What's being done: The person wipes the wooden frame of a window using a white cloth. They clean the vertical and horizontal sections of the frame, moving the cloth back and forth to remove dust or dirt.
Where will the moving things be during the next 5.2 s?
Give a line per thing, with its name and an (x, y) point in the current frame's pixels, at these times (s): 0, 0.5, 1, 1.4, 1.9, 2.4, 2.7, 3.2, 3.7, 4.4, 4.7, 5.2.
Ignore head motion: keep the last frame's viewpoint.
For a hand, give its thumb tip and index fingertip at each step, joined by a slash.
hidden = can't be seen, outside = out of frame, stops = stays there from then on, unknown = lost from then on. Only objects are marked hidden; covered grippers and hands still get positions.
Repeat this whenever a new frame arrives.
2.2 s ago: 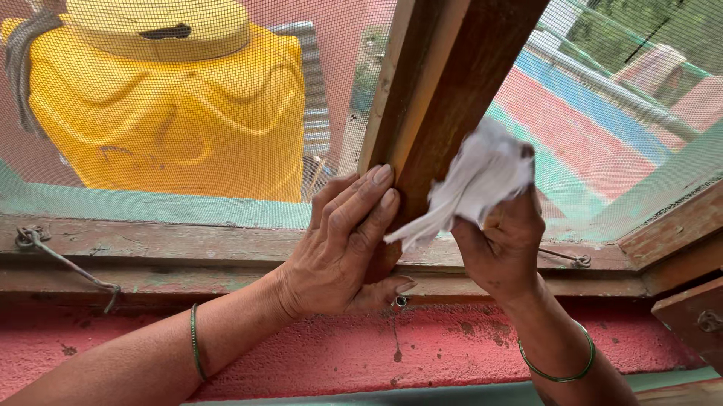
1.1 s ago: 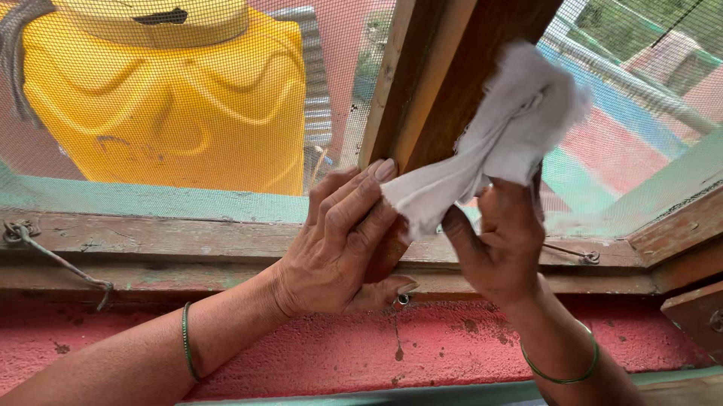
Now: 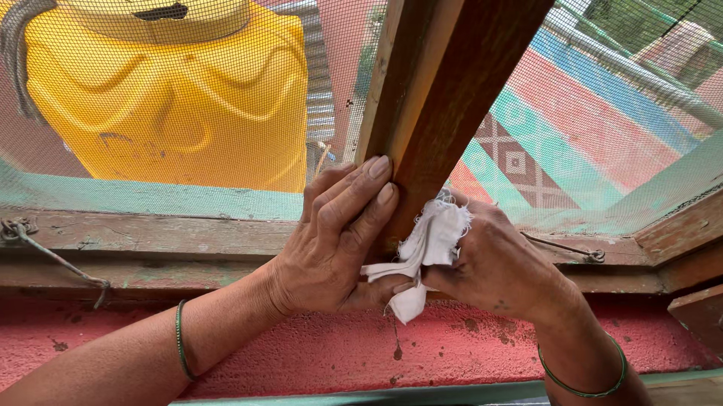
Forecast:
white cloth: (429, 246) (551, 109) (490, 161) (432, 227) (414, 250) (449, 208) (470, 179) (441, 226) (394, 296) (484, 155) (487, 153) (427, 243)
right hand: (413, 270)/(415, 243) (488, 192)/(535, 151) (442, 216)/(465, 190) (404, 241)/(416, 208) (417, 252)/(419, 234) (467, 218)/(482, 219) (457, 213)/(481, 169) (405, 241)/(433, 179) (411, 288)/(415, 271) (472, 194)/(496, 156) (429, 198)/(453, 170) (402, 261)/(395, 225)

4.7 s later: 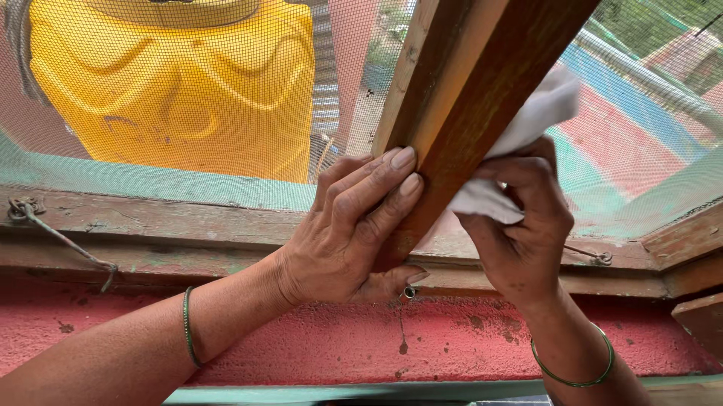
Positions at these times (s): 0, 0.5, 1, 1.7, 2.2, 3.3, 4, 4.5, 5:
white cloth: (514, 152) (444, 241) (429, 257) (429, 254) (425, 289) (424, 298) (479, 206) (466, 216) (438, 249)
right hand: (450, 196)/(478, 168) (416, 258)/(413, 221) (426, 265)/(427, 249) (422, 261)/(429, 233) (444, 284)/(427, 226) (415, 258)/(423, 233) (485, 199)/(529, 144) (448, 208)/(480, 163) (421, 243)/(434, 218)

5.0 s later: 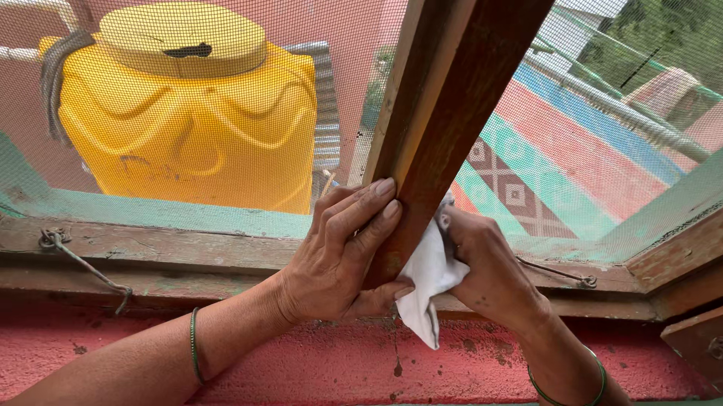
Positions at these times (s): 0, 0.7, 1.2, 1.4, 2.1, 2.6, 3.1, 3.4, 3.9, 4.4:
white cloth: (429, 271) (428, 279) (498, 250) (451, 256) (416, 306) (408, 322) (479, 240) (455, 250) (424, 295) (417, 308)
right hand: (413, 266)/(424, 241) (423, 253)/(428, 227) (477, 231)/(509, 190) (438, 244)/(456, 201) (404, 276)/(399, 256) (442, 304)/(408, 288) (470, 237)/(490, 206) (450, 229)/(463, 208) (431, 281)/(420, 252) (429, 297)/(414, 276)

